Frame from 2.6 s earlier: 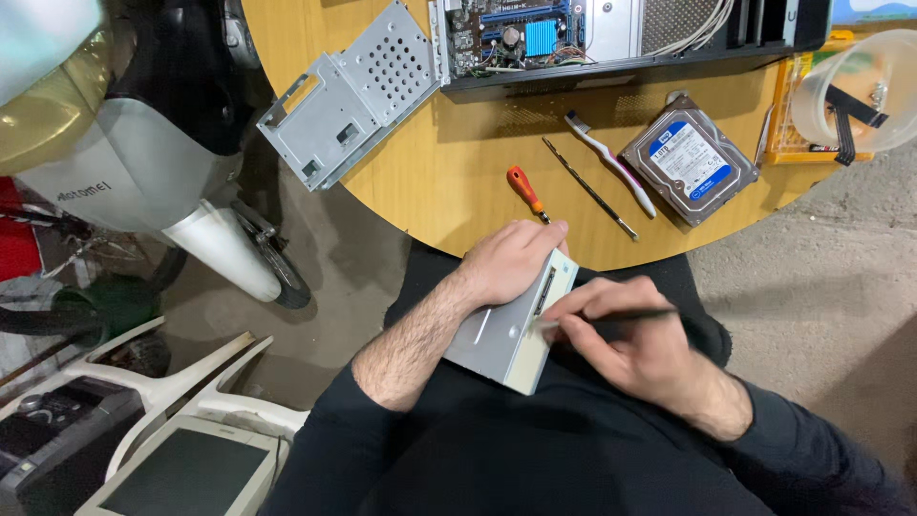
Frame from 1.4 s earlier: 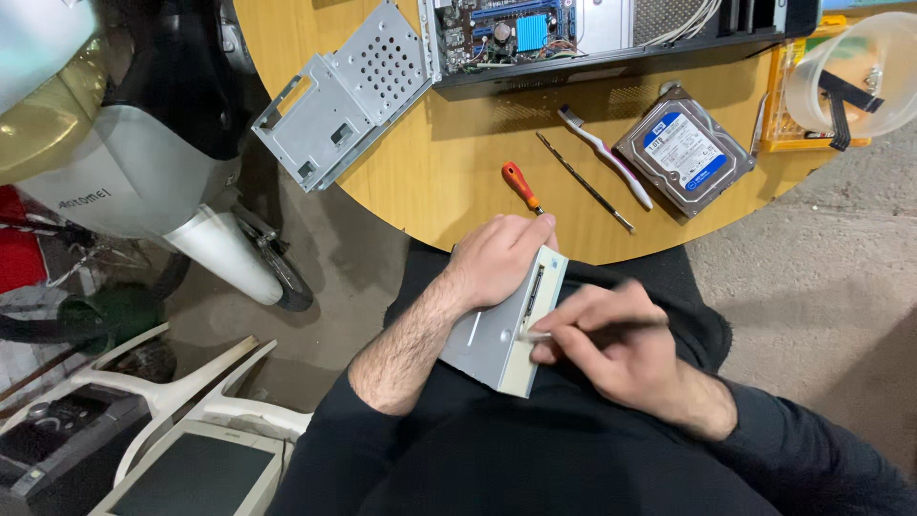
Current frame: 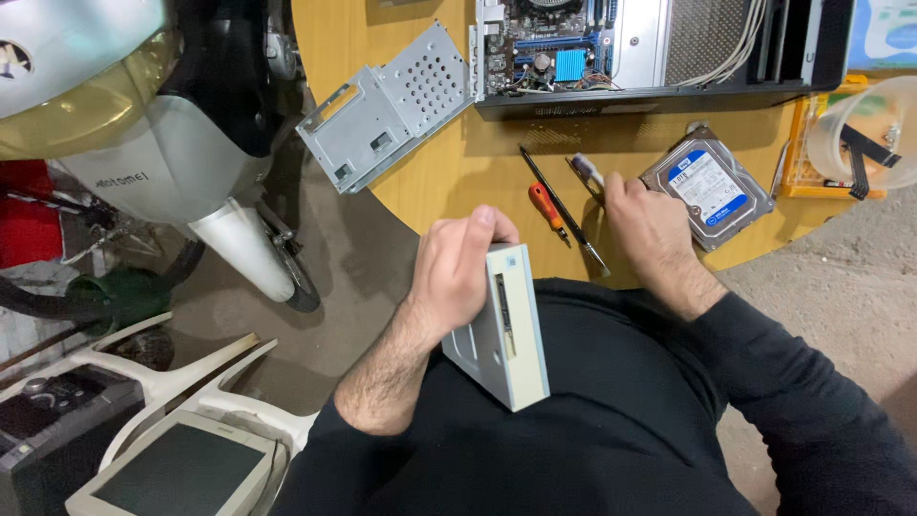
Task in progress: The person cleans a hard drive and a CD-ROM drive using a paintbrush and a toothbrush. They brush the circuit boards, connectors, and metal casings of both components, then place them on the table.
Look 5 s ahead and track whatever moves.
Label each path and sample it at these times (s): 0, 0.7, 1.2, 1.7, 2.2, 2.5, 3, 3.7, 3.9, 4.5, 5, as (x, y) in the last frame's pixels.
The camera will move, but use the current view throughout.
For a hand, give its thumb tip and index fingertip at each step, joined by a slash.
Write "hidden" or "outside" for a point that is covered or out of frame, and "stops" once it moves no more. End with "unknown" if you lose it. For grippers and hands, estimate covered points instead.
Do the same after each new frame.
silver CD-ROM drive with black faceplate: (499, 327) (488, 325) (507, 296) (515, 297) (515, 298) (515, 298) (502, 295) stops
white and pink toothbrush: (602, 186) (569, 297) (571, 319) (574, 304) (566, 303) (558, 296) (561, 314) (571, 329) (548, 299) (546, 316) (540, 298)
left hand: (485, 208)/(519, 252) (495, 237)/(492, 258) (462, 232)/(477, 245) (486, 226)/(496, 245) (488, 226)/(500, 246) (493, 219)/(506, 240) (459, 209)/(487, 238) (452, 224)/(477, 250) (457, 220)/(484, 248) (447, 223)/(479, 251) (455, 223)/(481, 252)
right hand: (622, 205)/(619, 200) (511, 347)/(551, 310) (580, 344)/(565, 301) (581, 341)/(574, 315) (576, 336)/(568, 312) (569, 317)/(563, 308) (575, 336)/(568, 328) (585, 352)/(568, 333) (563, 324)/(555, 312) (564, 340)/(556, 332) (545, 317)/(541, 313)

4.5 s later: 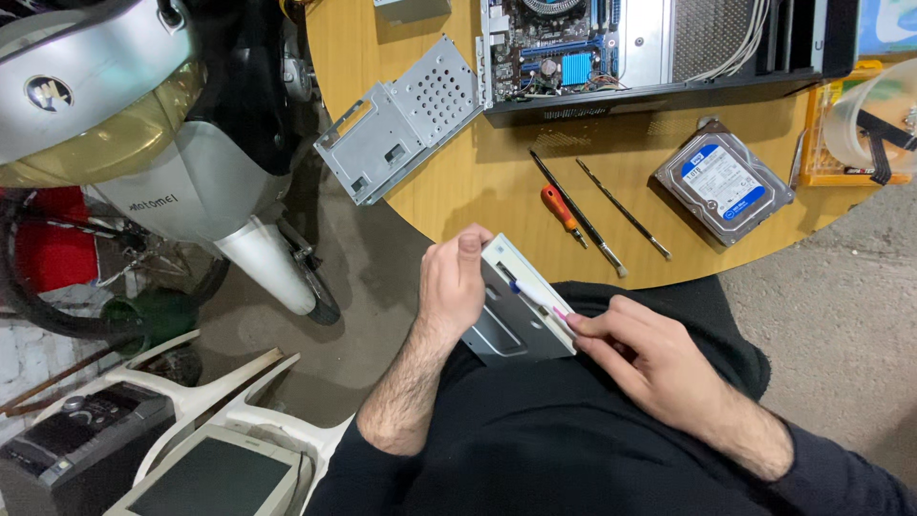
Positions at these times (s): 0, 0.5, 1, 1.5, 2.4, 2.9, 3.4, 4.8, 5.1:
silver CD-ROM drive with black faceplate: (512, 302) (514, 303) (511, 303) (510, 305) (505, 315) (570, 273) (580, 301) (560, 304) (551, 301)
white and pink toothbrush: (562, 314) (546, 295) (563, 322) (542, 294) (636, 178) (630, 194) stops
left hand: (462, 230)/(494, 257) (469, 230)/(496, 258) (461, 238)/(487, 264) (470, 239)/(489, 259) (442, 302)/(471, 281) (494, 328)/(475, 189) (568, 345)/(529, 276) (544, 317)/(537, 285) (528, 305)/(528, 286)
right hand: (583, 341)/(574, 334) (563, 319)/(558, 315) (584, 352)/(575, 334) (556, 322)/(550, 310) (631, 218)/(638, 195) (598, 283)/(605, 237) (598, 332)/(665, 249) (597, 331)/(610, 313) (593, 322)/(605, 311)

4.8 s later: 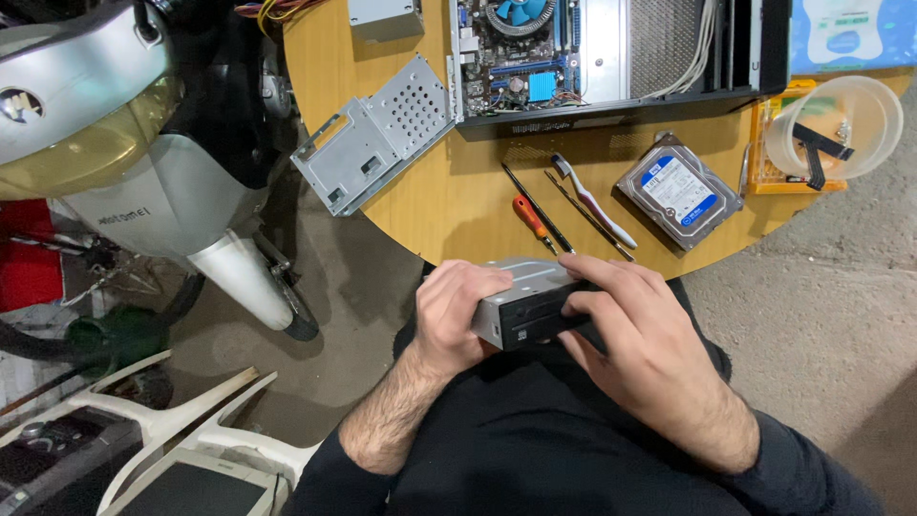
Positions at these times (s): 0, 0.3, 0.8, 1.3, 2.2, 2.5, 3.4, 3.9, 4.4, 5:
silver CD-ROM drive with black faceplate: (527, 302) (518, 300) (513, 301) (490, 296) (522, 288) (536, 291) (540, 295) (545, 297) (555, 307) (536, 319)
metal tweezers: (744, 169) (744, 169) (744, 169) (744, 169) (744, 169) (744, 169) (744, 201) (753, 225) (642, 310) (597, 318)
left hand: (512, 314)/(505, 285) (496, 303)/(497, 286) (493, 306)/(493, 288) (500, 305)/(458, 278) (527, 303)/(493, 269) (539, 308)/(509, 270) (543, 312)/(513, 273) (549, 315)/(517, 274) (556, 328)/(518, 282) (549, 341)/(513, 296)
right hand: (563, 328)/(573, 310) (559, 319)/(569, 307) (545, 323)/(565, 315) (601, 282)/(595, 265) (739, 224)/(752, 201) (732, 228)/(738, 202) (735, 230)/(733, 217) (763, 240)/(767, 231) (641, 318)/(626, 304) (611, 324)/(587, 318)

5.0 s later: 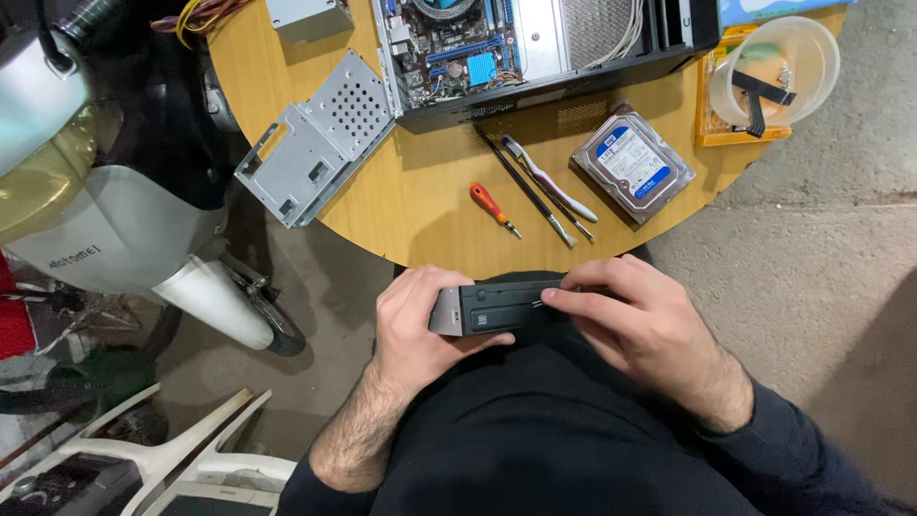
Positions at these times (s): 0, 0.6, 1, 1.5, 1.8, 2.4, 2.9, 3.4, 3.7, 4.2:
metal tweezers: (545, 301) (544, 315) (552, 326) (557, 340) (536, 326) (530, 315) (544, 326) (546, 322) stops
left hand: (513, 327)/(470, 287) (518, 342)/(475, 296) (518, 345)/(483, 304) (511, 330)/(488, 310) (526, 333)/(482, 292) (514, 322)/(469, 286) (528, 327)/(484, 290) stops
right hand: (570, 302)/(545, 299) (565, 314)/(544, 314) (558, 319)/(550, 328) (562, 332)/(555, 342) (552, 330)/(540, 322) (537, 315)/(537, 315) (546, 329)/(558, 343) (553, 324)/(560, 331) stops

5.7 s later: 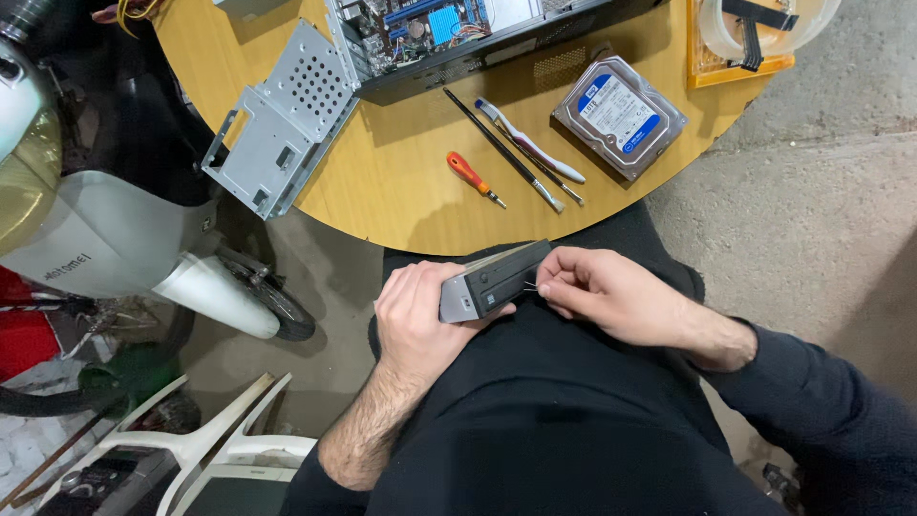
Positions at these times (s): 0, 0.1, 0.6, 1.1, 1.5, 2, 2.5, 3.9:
silver CD-ROM drive with black faceplate: (493, 281) (495, 282) (487, 278) (468, 262) (463, 282) (461, 292) (459, 303) (451, 280)
metal tweezers: (534, 287) (536, 289) (526, 283) (509, 260) hidden hidden hidden hidden
left hand: (512, 301)/(463, 272) (514, 301)/(467, 272) (503, 295)/(454, 269) (483, 281)/(429, 262) (489, 302)/(441, 268) (488, 311)/(444, 272) (503, 300)/(473, 275) (370, 214)/(435, 217)
right hand: (541, 286)/(545, 302) (544, 289)/(549, 303) (538, 287)/(534, 286) (521, 264)/(516, 261) (491, 295)/(466, 278) (492, 312)/(469, 281) (515, 327)/(509, 266) (480, 299)/(443, 269)

